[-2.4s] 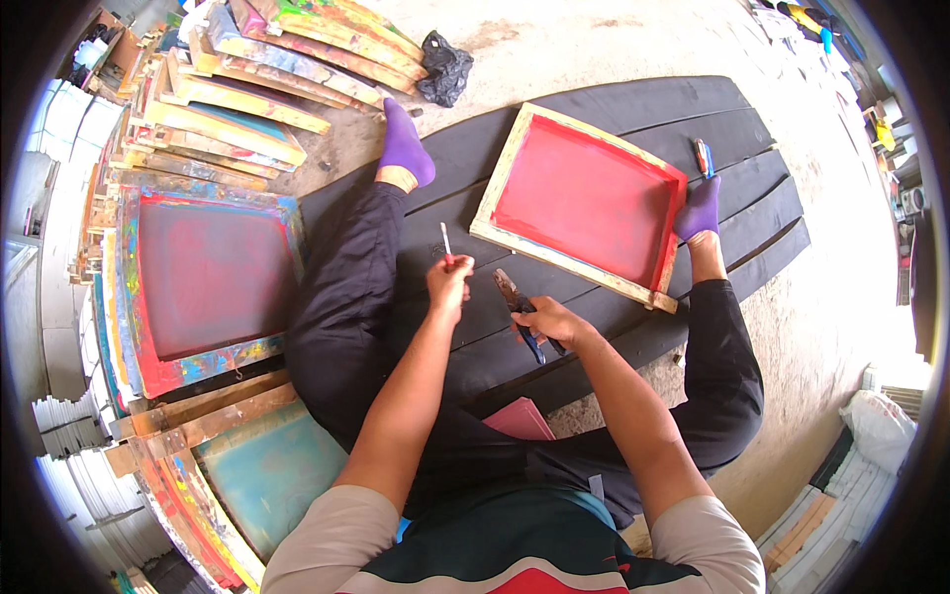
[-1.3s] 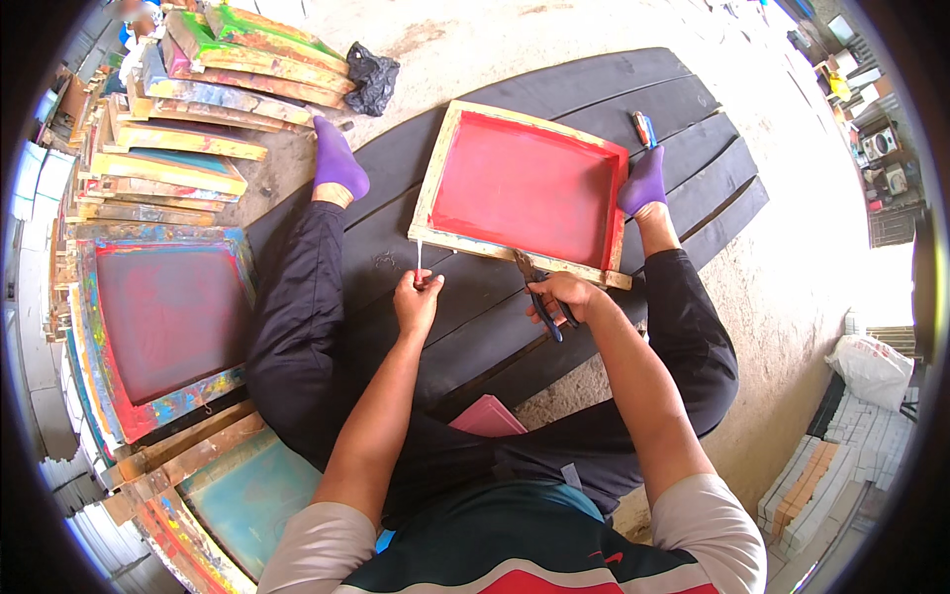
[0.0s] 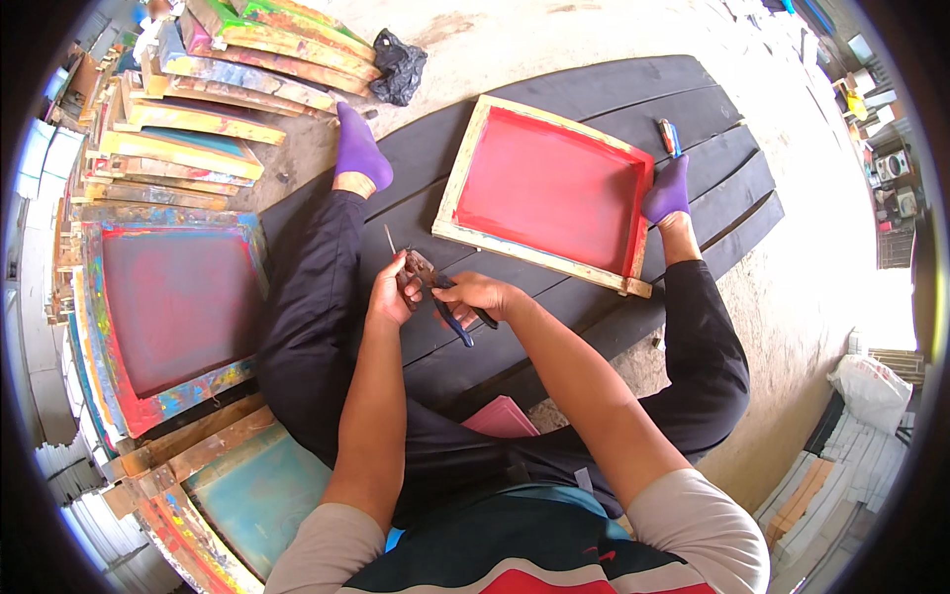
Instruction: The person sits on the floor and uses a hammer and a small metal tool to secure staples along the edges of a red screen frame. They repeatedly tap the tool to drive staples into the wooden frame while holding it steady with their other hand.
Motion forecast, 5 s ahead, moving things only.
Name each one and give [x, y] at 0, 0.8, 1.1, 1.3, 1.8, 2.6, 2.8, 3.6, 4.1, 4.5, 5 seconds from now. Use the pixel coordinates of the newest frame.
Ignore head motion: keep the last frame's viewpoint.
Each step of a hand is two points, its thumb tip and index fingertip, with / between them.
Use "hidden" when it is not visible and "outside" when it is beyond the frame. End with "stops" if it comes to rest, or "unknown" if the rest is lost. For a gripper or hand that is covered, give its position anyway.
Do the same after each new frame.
pliers with dark blue handles: [436, 284] [524, 287] [566, 289] [566, 289] [566, 295] [558, 273] [562, 270] [597, 285] [609, 284] [601, 280] [600, 280]
small red-handled screwdriver: [395, 252] [467, 258] [505, 273] [538, 282] [549, 291] [522, 288] [521, 289] [507, 289] stops
left hand: [400, 250]/[408, 256] [481, 265]/[476, 271] [517, 284]/[509, 267] [535, 295]/[537, 251] [532, 305]/[548, 257] [520, 301]/[515, 262] [519, 304]/[514, 266] [509, 303]/[503, 272] [510, 306]/[508, 277] stops
right hand: [433, 292]/[437, 301] [515, 290]/[511, 297] [556, 292]/[549, 298] [556, 293]/[550, 299] [555, 302]/[560, 304] [556, 292]/[566, 292] [558, 286]/[568, 288] [587, 302]/[593, 304] [600, 302]/[607, 304] [597, 297]/[602, 298] [595, 295]/[603, 297]

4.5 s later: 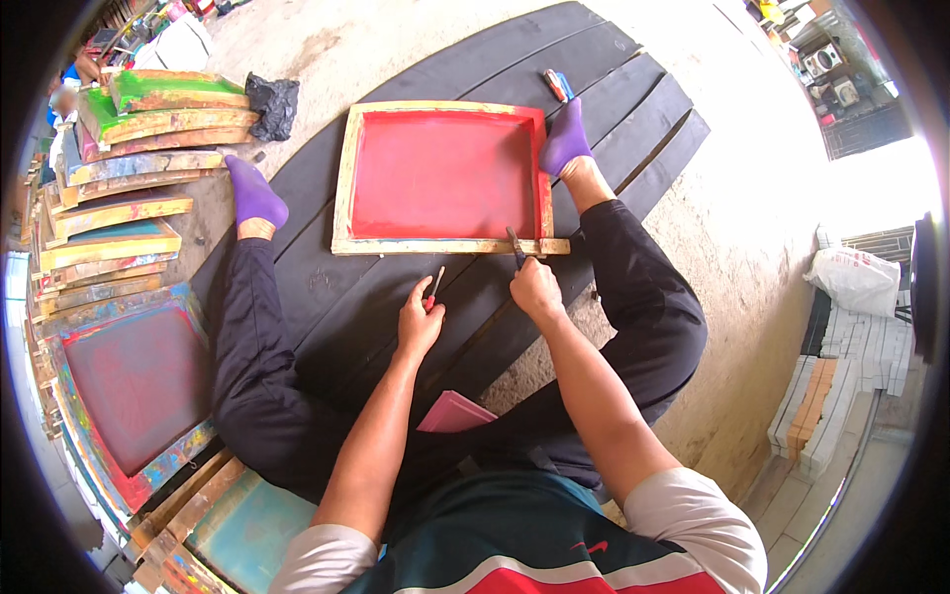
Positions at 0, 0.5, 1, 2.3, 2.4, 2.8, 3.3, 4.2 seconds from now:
pliers with dark blue handles: [520, 254] [519, 254] [500, 257] [465, 274] [462, 272] [456, 265] stops
small red-handled screwdriver: [433, 291] [433, 290] [436, 295] [409, 284] stops
right hand: [519, 272]/[526, 272] [516, 270]/[527, 270] [501, 273]/[508, 273] [463, 290]/[476, 286] [460, 288]/[472, 281] [459, 284]/[470, 274] [450, 282]/[458, 285] [459, 272]/[475, 266]

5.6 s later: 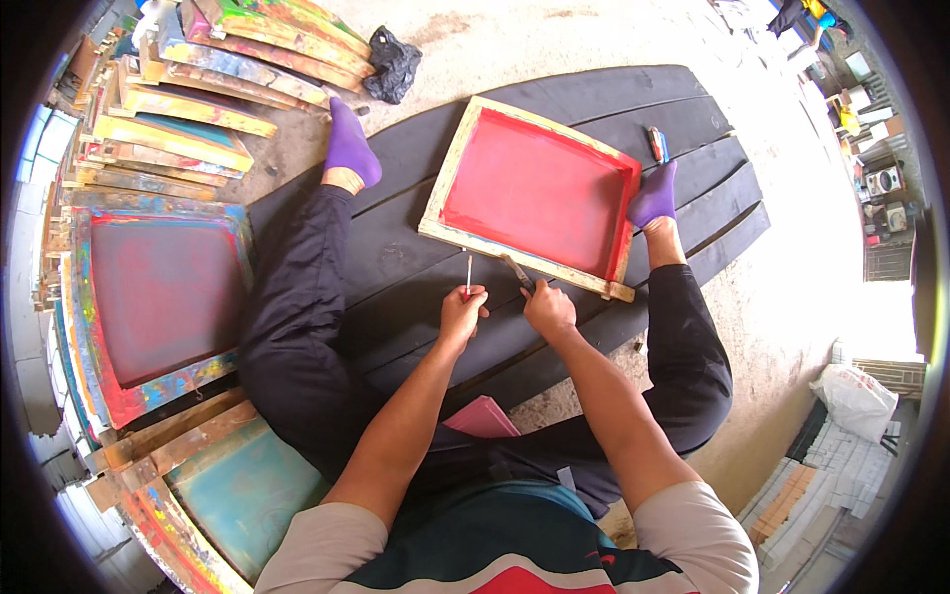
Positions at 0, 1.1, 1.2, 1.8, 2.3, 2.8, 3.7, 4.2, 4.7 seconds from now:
pliers with dark blue handles: [524, 278] [525, 278] [528, 276] [489, 302] [494, 301] [520, 281] [519, 279] [486, 301] [500, 291]
small red-handled screwdriver: [469, 279] [462, 277] [459, 275] [431, 271] [374, 238] [422, 254] [438, 263] [438, 260] [379, 241]
left hand: [485, 292]/[484, 290] [480, 288]/[482, 288] [478, 285]/[480, 288] [457, 273]/[456, 280] [394, 245]/[385, 257] [436, 258]/[427, 273] [455, 270]/[449, 280] [460, 273]/[459, 277] [405, 246]/[403, 255]
right hand: [527, 292]/[541, 293] [525, 288]/[542, 289] [524, 289]/[542, 290] [485, 315]/[497, 310] [485, 310]/[490, 316] [516, 285]/[516, 293] [513, 288]/[529, 295] [485, 314]/[502, 311] [493, 296]/[498, 308]

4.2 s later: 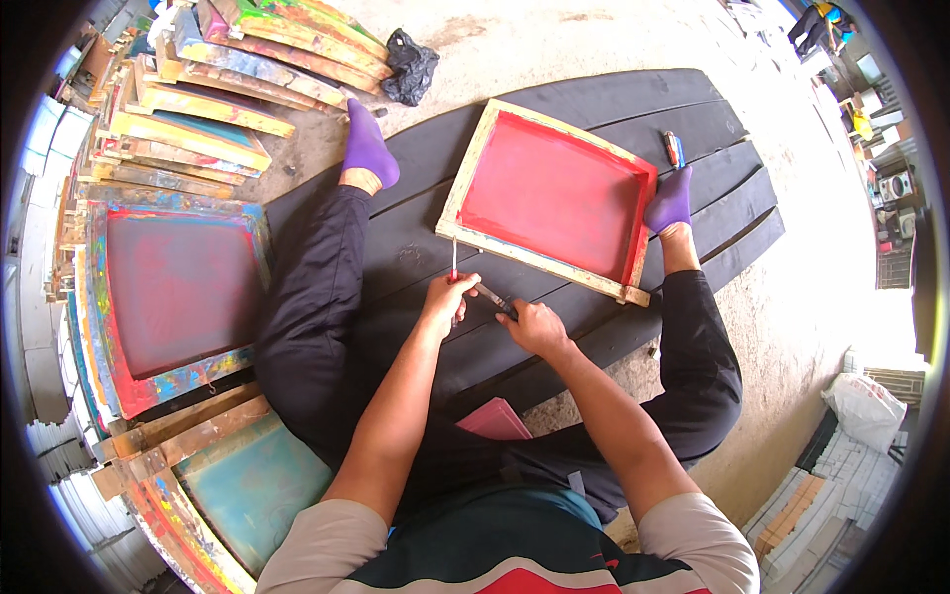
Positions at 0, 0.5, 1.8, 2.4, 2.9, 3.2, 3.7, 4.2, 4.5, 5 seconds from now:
pliers with dark blue handles: [502, 304] [515, 294] [526, 276] [523, 284] [495, 288] [504, 290] [524, 279] [522, 277] [518, 282] [494, 297]
small red-handled screwdriver: [454, 263] [396, 243] [427, 254] [457, 260] [437, 257] [407, 242] [399, 245] [464, 264] [458, 263] [430, 253]
left hand: [476, 276]/[475, 280] [422, 248]/[420, 257] [446, 261]/[441, 268] [477, 267]/[478, 279] [461, 265]/[464, 269] [429, 248]/[427, 257] [418, 247]/[416, 261] [477, 273]/[469, 286] [475, 269]/[473, 281] [453, 261]/[450, 270]
right hand: [500, 317]/[517, 314] [508, 299]/[513, 311] [526, 286]/[544, 285] [518, 293]/[538, 291] [496, 300]/[511, 294] [494, 296]/[503, 304] [515, 280]/[519, 293] [513, 285]/[529, 294] [511, 290]/[528, 294] [488, 309]/[499, 313]

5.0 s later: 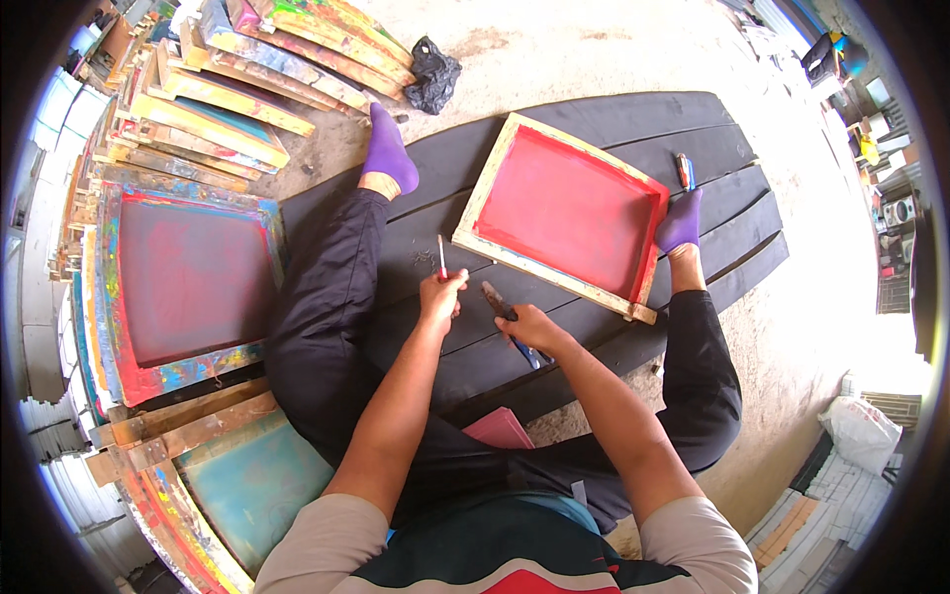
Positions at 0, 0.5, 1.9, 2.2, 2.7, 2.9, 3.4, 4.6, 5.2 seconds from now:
pliers with dark blue handles: [503, 307] [521, 288] [506, 302] [513, 294] [521, 280] [522, 281] [512, 279] [513, 279] [493, 304]
small red-handled screwdriver: [442, 261] [404, 249] [453, 269] [417, 250] [406, 254] [436, 261] [448, 262] [457, 266] [448, 263]
left hand: [465, 270]/[461, 278] [426, 253]/[417, 261] [478, 278]/[479, 284] [436, 257]/[435, 265] [424, 255]/[419, 265] [451, 264]/[446, 273] [464, 270]/[457, 280] [471, 272]/[467, 282] [470, 272]/[470, 281]
right hand: [497, 319]/[508, 324] [512, 292]/[516, 299] [504, 313]/[522, 311] [503, 301]/[508, 311] [512, 280]/[513, 293] [511, 285]/[518, 301] [507, 290]/[522, 295] [507, 288]/[523, 297] [489, 318]/[504, 318]

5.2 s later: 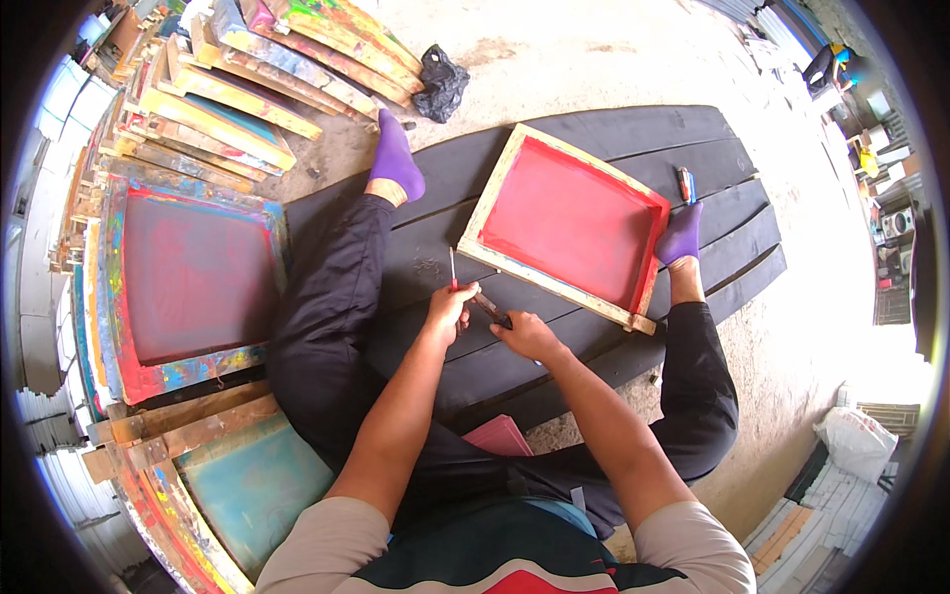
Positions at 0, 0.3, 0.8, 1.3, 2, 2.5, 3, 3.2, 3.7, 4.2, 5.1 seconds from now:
pliers with dark blue handles: [496, 313] [501, 299] [513, 290] [510, 286] [495, 307] [511, 290] [519, 284] [515, 283] [507, 294] [494, 295] [507, 281]
small red-handled screwdriver: [453, 272] [405, 257] [411, 257] [446, 266] [442, 265] [400, 251] [420, 260] [426, 259] [448, 264] [413, 256] [427, 257]
left hand: [474, 281]/[474, 290] [438, 263]/[432, 273] [433, 262]/[423, 268] [461, 274]/[453, 279] [464, 278]/[460, 287] [419, 256]/[413, 268] [434, 264]/[430, 279] [440, 264]/[434, 280] [462, 270]/[461, 283] [440, 263]/[436, 273] [445, 262]/[440, 271]
right hand: [492, 327]/[506, 328] [500, 302]/[503, 313] [504, 290]/[508, 302] [504, 295]/[524, 299] [500, 323]/[508, 311] [507, 299]/[508, 303] [510, 289]/[515, 303] [507, 291]/[518, 305] [500, 304]/[517, 307] [492, 300]/[497, 313] [502, 288]/[519, 290]

